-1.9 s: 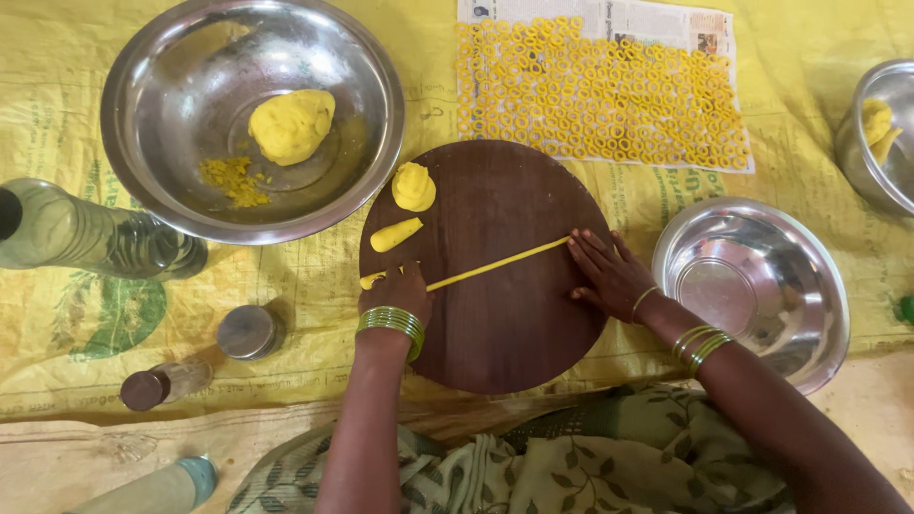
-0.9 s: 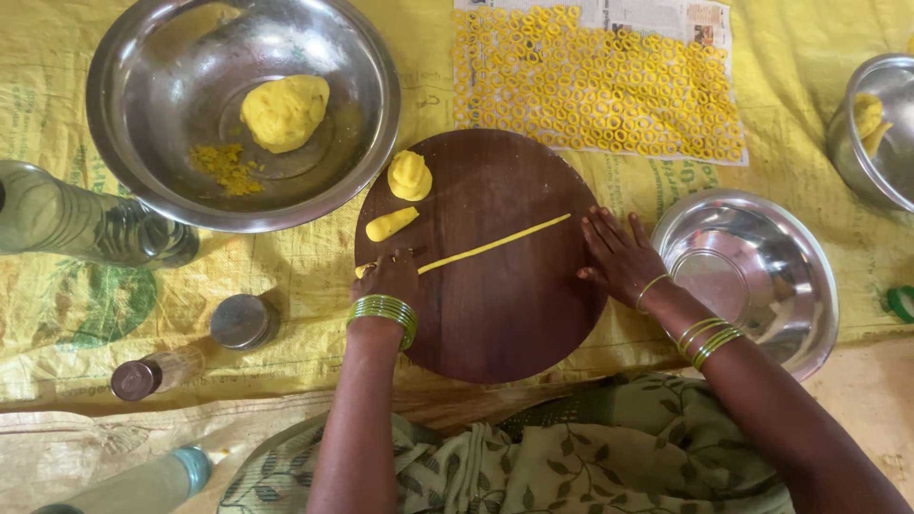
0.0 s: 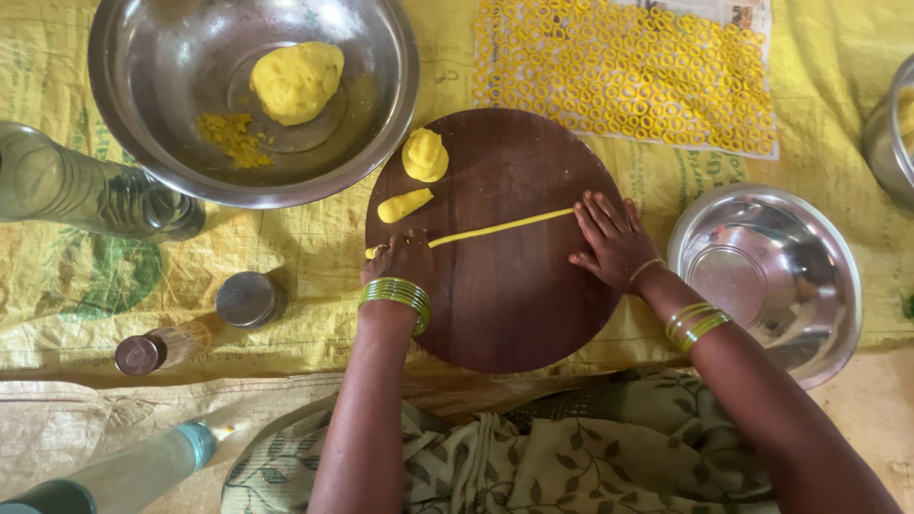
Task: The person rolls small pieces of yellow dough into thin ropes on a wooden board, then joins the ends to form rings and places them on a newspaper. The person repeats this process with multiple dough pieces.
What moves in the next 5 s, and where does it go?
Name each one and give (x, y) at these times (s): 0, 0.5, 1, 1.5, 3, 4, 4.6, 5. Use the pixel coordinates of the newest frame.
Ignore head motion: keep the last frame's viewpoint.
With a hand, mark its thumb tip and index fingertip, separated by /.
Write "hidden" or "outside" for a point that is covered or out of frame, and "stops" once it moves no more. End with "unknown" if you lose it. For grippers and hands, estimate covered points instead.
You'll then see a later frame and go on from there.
long thin yellow dough rope: (498, 228) (509, 238) (508, 237) (512, 231) (503, 232) (520, 269) (511, 250) (513, 282)
left hand: (424, 256)/(411, 238) (420, 259)/(410, 238) (421, 263)/(409, 240) (436, 266)/(429, 237) (434, 258)/(420, 229) stops
right hand: (572, 259)/(580, 206) (589, 248)/(609, 200) (586, 241)/(610, 189) (598, 234)/(624, 177) (547, 236)/(559, 186) (588, 289)/(602, 235) (545, 251)/(556, 198) (574, 315)/(573, 258)

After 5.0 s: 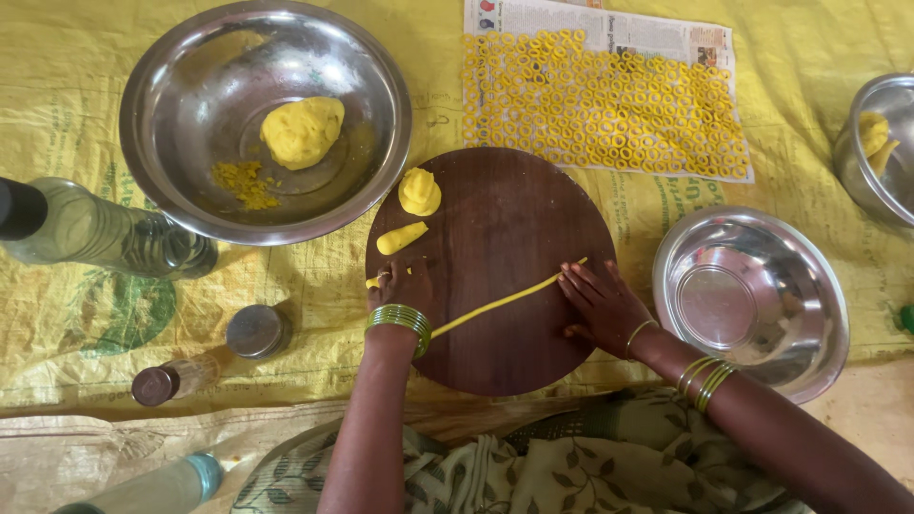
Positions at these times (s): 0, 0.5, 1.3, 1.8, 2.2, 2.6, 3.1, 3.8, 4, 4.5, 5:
long thin yellow dough rope: (506, 300) (515, 264) (500, 271) (501, 291) (494, 271) (493, 278) (486, 273) (491, 299) (484, 272) (481, 302) (471, 267)
right hand: (567, 330)/(563, 276) (530, 277)/(533, 223) (530, 285)/(527, 231) (553, 332)/(539, 276) (527, 292)/(519, 237) (541, 321)/(526, 265) (518, 298)/(507, 243) (548, 342)/(518, 290) (516, 296)/(498, 244) (547, 350)/(513, 299) (508, 284)/(488, 233)

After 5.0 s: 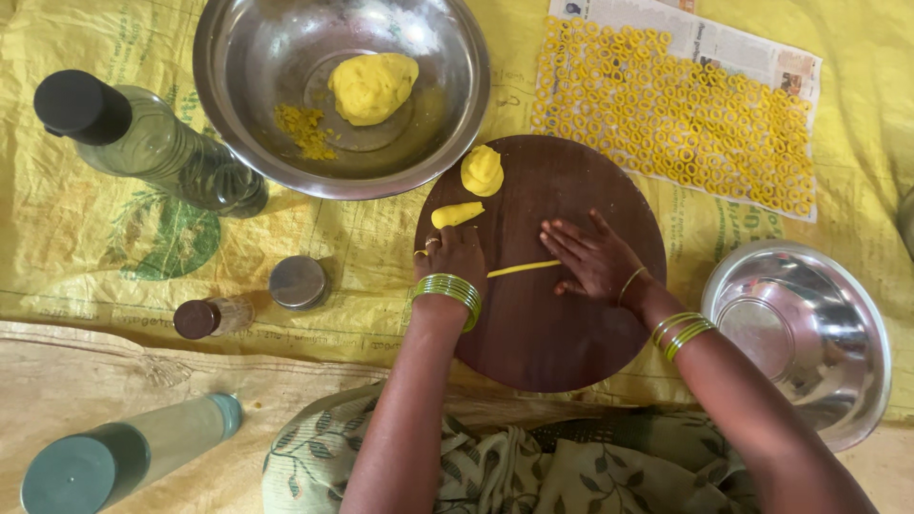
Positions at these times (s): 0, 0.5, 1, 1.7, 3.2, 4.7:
long thin yellow dough rope: (526, 267) (529, 306) (537, 306) (550, 298) (561, 274) (559, 272)
left hand: (474, 264)/(462, 237) (476, 260)/(468, 236) (502, 317)/(499, 311) (515, 295)/(510, 291) (465, 290)/(463, 291) (473, 288)/(431, 257)
right hand: (555, 290)/(545, 236) (588, 340)/(574, 292) (616, 290)/(612, 280) (634, 280)/(633, 268) (664, 267)/(662, 257) (570, 293)/(569, 239)

